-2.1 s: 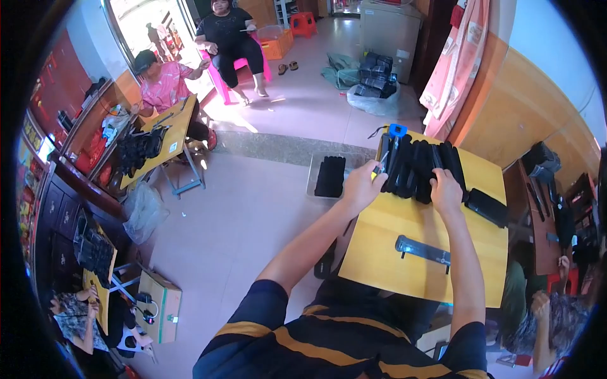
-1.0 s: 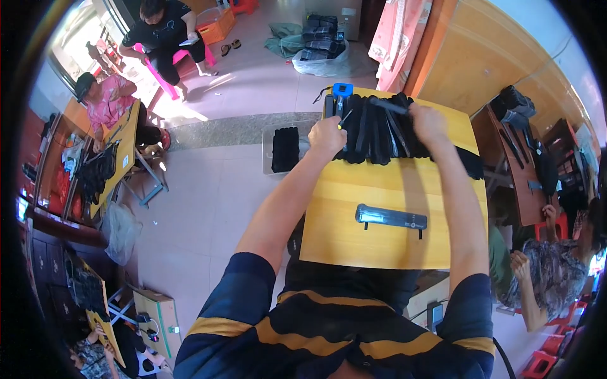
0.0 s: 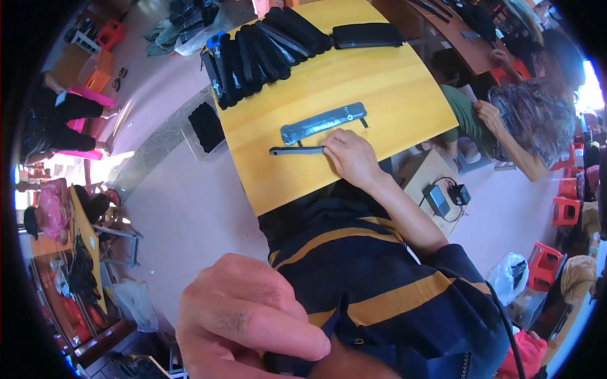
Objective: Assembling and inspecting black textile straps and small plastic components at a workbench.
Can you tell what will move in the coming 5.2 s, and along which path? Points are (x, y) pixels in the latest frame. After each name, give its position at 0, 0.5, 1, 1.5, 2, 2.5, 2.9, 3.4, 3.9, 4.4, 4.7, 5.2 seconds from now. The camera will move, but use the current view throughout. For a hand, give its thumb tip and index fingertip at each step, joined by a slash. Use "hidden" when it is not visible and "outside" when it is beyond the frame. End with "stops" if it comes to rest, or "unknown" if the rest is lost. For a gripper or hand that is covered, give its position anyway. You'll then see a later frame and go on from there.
small yellow and black screwdriver: hidden hidden hidden (303, 175) (283, 174) (286, 150) (297, 158) (309, 167) (295, 157) (306, 168) (311, 167) (312, 167)
black strap stack with white logo: (311, 150) (311, 152) (310, 153) (319, 166) (318, 167) (327, 158) (359, 154) (344, 162) stops
left hand: outside outside (330, 376)/outside (295, 193)/(297, 180) (294, 174)/(289, 172) (308, 155)/(303, 157) (344, 187)/(329, 161) (317, 173)/(313, 169) (294, 170)/(292, 161) (298, 183)/(301, 171) (300, 183)/(306, 171) (304, 183)/(309, 173)
right hand: (326, 150)/(326, 147) (325, 155)/(325, 148) (325, 154)/(322, 148) (339, 161)/(334, 155) (342, 161)/(340, 154) (330, 176)/(329, 172) (369, 138)/(362, 133) (351, 173)/(353, 163) (326, 169)/(327, 162) stops

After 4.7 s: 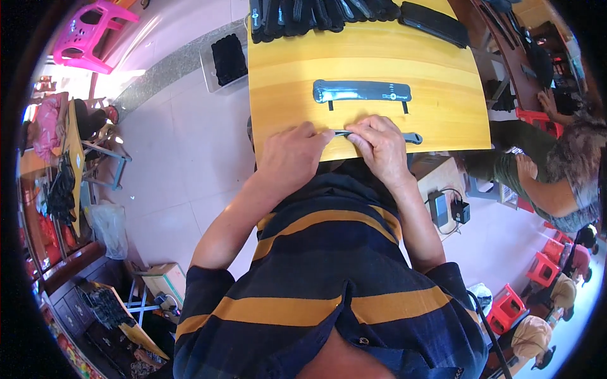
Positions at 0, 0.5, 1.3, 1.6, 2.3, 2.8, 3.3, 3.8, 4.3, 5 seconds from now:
small yellow and black screwdriver: (336, 133) (337, 132) (329, 133) (334, 133) (318, 134) (317, 130) (315, 129) (317, 129) hidden hidden
left hand: (318, 145)/(329, 135) (323, 147)/(332, 138) (322, 145)/(333, 135) (318, 144)/(330, 135) (302, 146)/(310, 139) (301, 139)/(309, 133) (298, 136)/(306, 130) (296, 137)/(309, 131) (301, 139)/(311, 132) (306, 141)/(305, 141)
right hand: (352, 137)/(352, 129) (351, 138)/(352, 129) (350, 138)/(352, 130) (351, 138)/(352, 130) (350, 138)/(351, 132) (343, 137)/(342, 128) (334, 134)/(334, 126) stops

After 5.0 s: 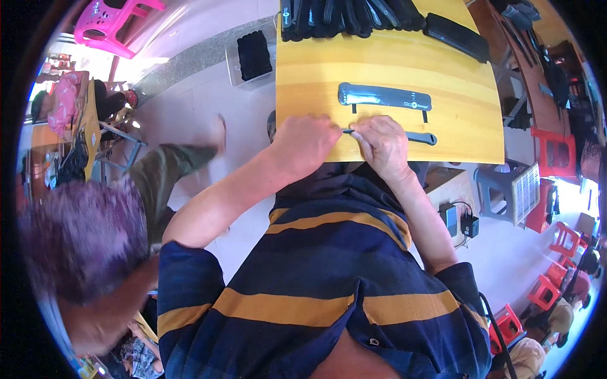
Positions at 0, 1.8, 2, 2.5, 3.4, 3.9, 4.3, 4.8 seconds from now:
small yellow and black screwdriver: hidden (337, 128) hidden hidden (379, 159) (385, 166) (388, 166) (394, 171)
black strap stack with white logo: (390, 135) (388, 134) (391, 134) (413, 149) (427, 136) (433, 138) (428, 134) (434, 140)
left hand: (328, 141)/(327, 141) (318, 136)/(332, 129) (320, 137)/(338, 130) (352, 155)/(373, 149) (374, 162)/(394, 156) (379, 168)/(398, 164) (377, 168)/(395, 165) (389, 178)/(405, 170)
right hand: (355, 134)/(356, 129) (356, 135)/(357, 128) (357, 137)/(357, 130) (382, 166)/(394, 165) (403, 165)/(392, 178) (400, 167)/(392, 170) (401, 168)/(391, 171) (405, 173)/(395, 178)

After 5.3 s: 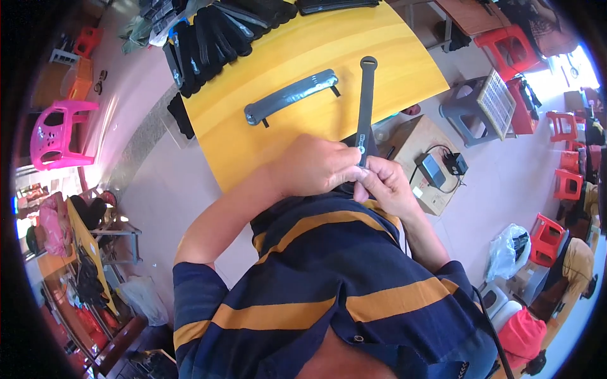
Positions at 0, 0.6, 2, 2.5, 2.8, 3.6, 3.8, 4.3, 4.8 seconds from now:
small yellow and black screwdriver: (337, 164) (345, 174) hidden hidden (288, 25) (313, 33) (310, 26) (345, 123) (314, 135)
black strap stack with white logo: (366, 111) (365, 118) (359, 174) (436, 148) (390, 141) (386, 127) (369, 129) (380, 101) (332, 151)
single black strap: hidden hidden (335, 137) (106, 142) outside (359, 28) (366, 28) stops
left hand: (359, 177)/(343, 165) (358, 175)/(347, 178) (315, 149)/(292, 148) (93, 131)/(100, 147) outside/(268, 27) (319, 40)/(306, 49) (321, 33)/(303, 38) (359, 132)/(352, 134) (322, 150)/(311, 157)
right hand: (358, 170)/(356, 183) (363, 180)/(360, 191) (390, 200)/(403, 210) (456, 193)/(447, 206) (421, 191)/(405, 196) (406, 179)/(396, 181) (387, 180)/(377, 183) (341, 154)/(344, 162) (346, 156)/(345, 139)

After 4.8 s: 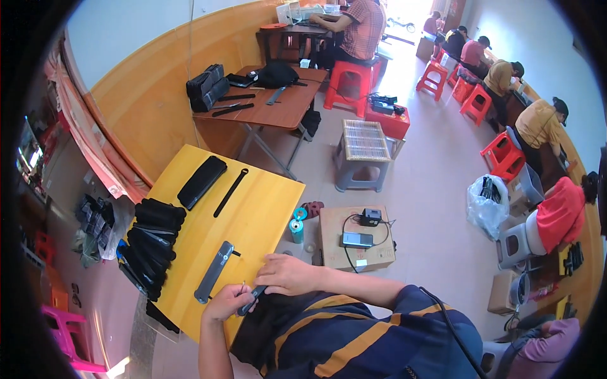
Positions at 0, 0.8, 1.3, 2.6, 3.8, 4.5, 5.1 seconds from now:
small yellow and black screwdriver: (242, 289) hidden hidden (229, 302) (230, 300) hidden hidden
black strap stack with white logo: (258, 292) (238, 291) (240, 286) (246, 278) (245, 278) (243, 283) (243, 284)
left hand: (253, 295)/(251, 303) (217, 329)/(219, 320) (215, 331)/(215, 322) (230, 313)/(231, 305) (229, 311)/(231, 304) (222, 321)/(225, 315) (225, 325)/(229, 317)
right hand: (267, 289)/(257, 280) (243, 291)/(236, 291) (242, 293)/(237, 288) (242, 292)/(235, 290) (241, 293)/(237, 291) (239, 300)/(233, 297) (236, 304)/(232, 303)

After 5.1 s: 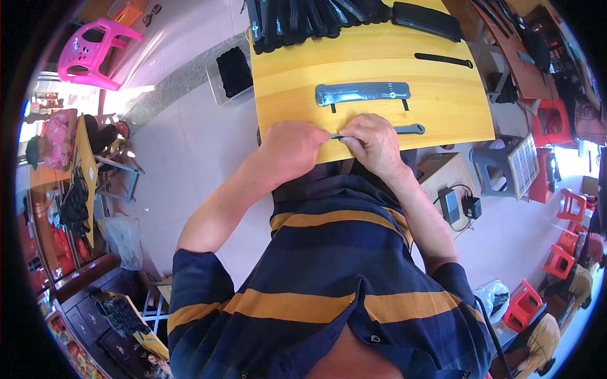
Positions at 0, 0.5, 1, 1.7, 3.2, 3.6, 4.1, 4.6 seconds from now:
small yellow and black screwdriver: hidden hidden hidden hidden (348, 147) (345, 142) (350, 153) (350, 163)
black strap stack with white logo: (378, 133) (376, 132) (377, 132) (375, 131) (415, 124) (409, 121) (417, 120) (422, 113)
left hand: (312, 143)/(322, 140) (314, 142)/(320, 142) (310, 147)/(316, 147) (310, 141)/(314, 142) (344, 146)/(358, 137) (342, 148)/(357, 142) (350, 144)/(366, 143) (352, 148)/(364, 143)
right hand: (346, 139)/(346, 134) (346, 139)/(347, 135) (346, 139)/(347, 135) (336, 140)/(336, 134) (361, 143)/(357, 137) (356, 146)/(352, 141) (363, 145)/(358, 136) (369, 144)/(361, 152)

